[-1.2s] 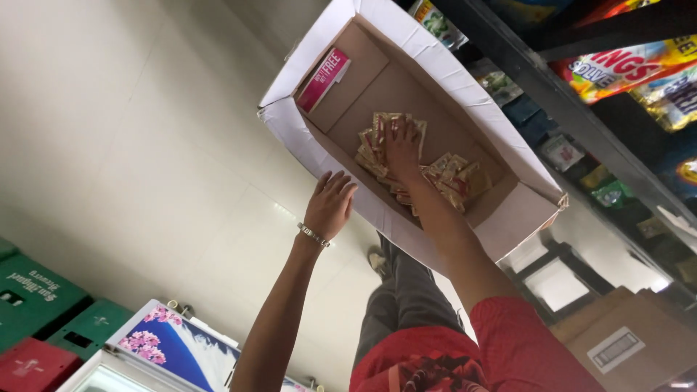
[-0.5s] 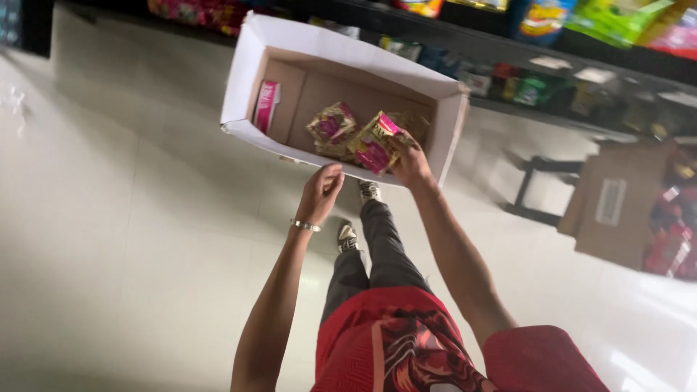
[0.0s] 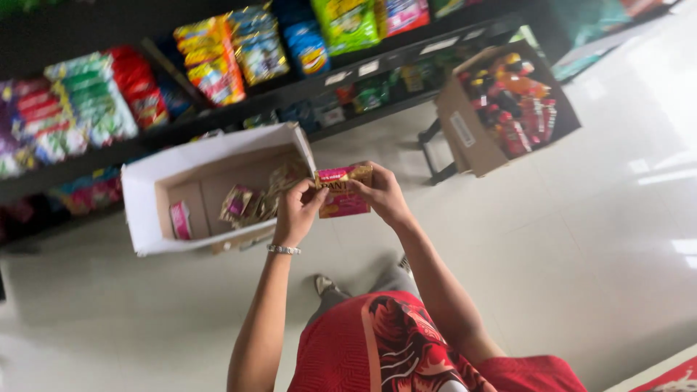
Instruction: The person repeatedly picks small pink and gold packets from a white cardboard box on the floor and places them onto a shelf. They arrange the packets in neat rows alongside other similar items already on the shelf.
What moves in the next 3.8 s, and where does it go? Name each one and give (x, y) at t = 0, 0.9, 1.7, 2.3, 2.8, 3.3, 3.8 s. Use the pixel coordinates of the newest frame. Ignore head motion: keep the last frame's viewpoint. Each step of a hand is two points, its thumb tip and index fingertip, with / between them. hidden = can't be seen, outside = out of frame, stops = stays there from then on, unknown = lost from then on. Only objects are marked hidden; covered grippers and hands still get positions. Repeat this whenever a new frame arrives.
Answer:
pink and gold Pantene packet: (344, 191) (588, 73) outside outside outside outside outside
left hand: (326, 190)/(325, 193) (612, 46)/(606, 44) outside outside outside outside outside
right hand: (351, 182)/(349, 174) (608, 76)/(603, 67) outside outside outside outside outside

